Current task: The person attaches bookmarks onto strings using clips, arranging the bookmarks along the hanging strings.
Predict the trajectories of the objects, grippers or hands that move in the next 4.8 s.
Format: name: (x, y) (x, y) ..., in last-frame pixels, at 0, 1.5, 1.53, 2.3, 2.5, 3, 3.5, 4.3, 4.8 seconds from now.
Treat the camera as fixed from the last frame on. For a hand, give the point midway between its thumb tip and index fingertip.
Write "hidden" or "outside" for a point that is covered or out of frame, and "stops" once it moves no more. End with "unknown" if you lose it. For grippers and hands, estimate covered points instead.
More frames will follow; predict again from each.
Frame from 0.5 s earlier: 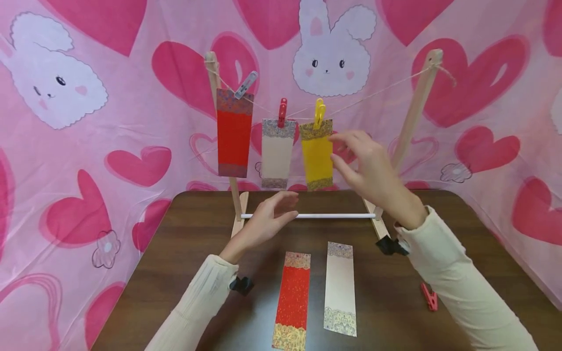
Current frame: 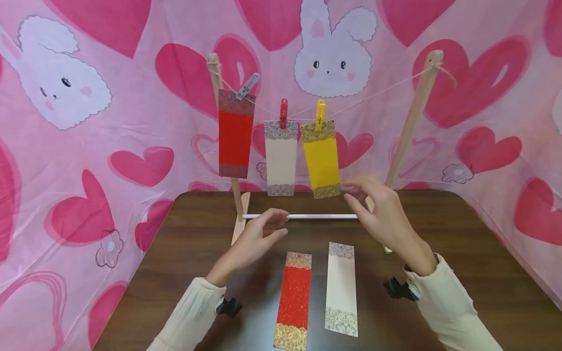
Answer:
red bookmark with glittery ends: (293, 299) (293, 299) (293, 299) (295, 299) (294, 303) (297, 308) (300, 309) (311, 297) (305, 281)
red clip: (432, 296) (432, 296) (432, 296) (432, 296) (432, 296) (432, 296) (432, 294) (433, 287) (430, 282)
left hand: (288, 226) (295, 263) (296, 263) (302, 266) (298, 267) (290, 276) (292, 279) (302, 257) (301, 244)
right hand: (347, 193) (420, 262) (421, 263) (426, 274) (433, 275) (432, 281) (435, 281) (435, 273) (434, 273)

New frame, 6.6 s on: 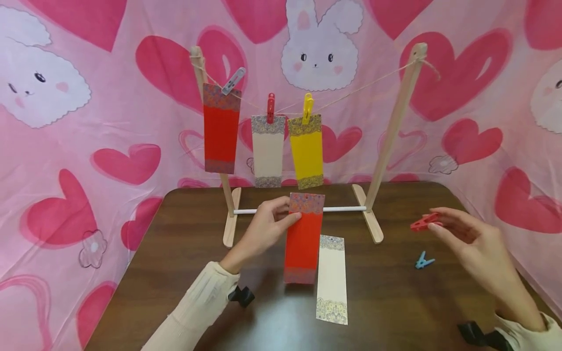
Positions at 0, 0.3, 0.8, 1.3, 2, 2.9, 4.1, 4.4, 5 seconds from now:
red bookmark with glittery ends: (303, 239) (310, 228) (321, 208) (334, 186) (348, 160) (346, 160) (337, 146) stops
red clip: (426, 222) (417, 209) (401, 185) (382, 148) (367, 108) (349, 105) (342, 98) stops
left hand: (303, 215) (309, 204) (320, 184) (327, 159) (337, 138) (340, 135) (325, 168) (313, 184) (299, 208)
right hand: (435, 223) (426, 212) (409, 187) (390, 146) (372, 100) (352, 94) (358, 93) (373, 121) (379, 172)

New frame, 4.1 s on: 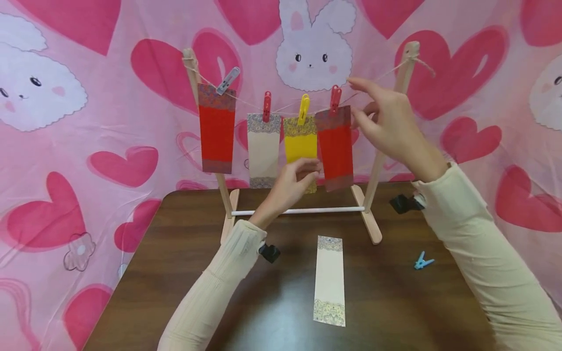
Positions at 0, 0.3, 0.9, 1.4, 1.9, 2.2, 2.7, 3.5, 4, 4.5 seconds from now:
white bookmark with glittery ends: (329, 280) (329, 280) (329, 280) (329, 280) (329, 280) (329, 280) (329, 280) (330, 289) (332, 298) (335, 311)
left hand: (320, 168) (308, 184) (294, 209) (289, 226) (299, 246) (309, 253) (329, 253) (331, 261) (329, 272) (328, 273)
right hand: (350, 93) (366, 121) (373, 172) (384, 200) (408, 228) (419, 236) (431, 251) (430, 262) (429, 264) (426, 264)

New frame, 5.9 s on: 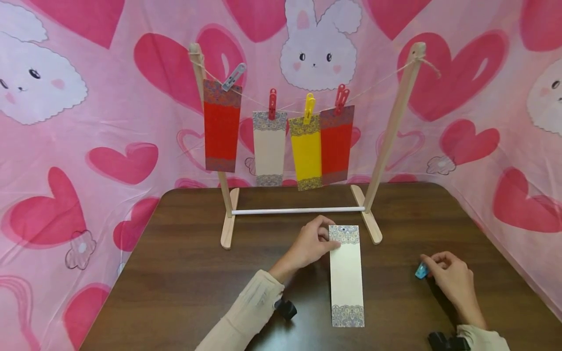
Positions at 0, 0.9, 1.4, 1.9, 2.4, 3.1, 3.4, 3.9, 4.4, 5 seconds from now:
white bookmark with glittery ends: (346, 275) (346, 253) (346, 241) (344, 228) (351, 213) (374, 185) (385, 165) (405, 149) (410, 126) hidden
blue clip: (422, 270) (425, 245) (432, 229) (437, 219) (436, 205) (439, 177) (440, 147) (425, 90) (400, 56) hidden
left hand: (339, 239) (332, 226) (332, 214) (334, 200) (340, 182) (362, 156) (367, 139) (380, 120) (384, 102) unknown
right hand: (430, 262) (437, 242) (445, 227) (450, 217) (447, 203) (453, 173) (452, 143) (433, 78) (402, 37) unknown

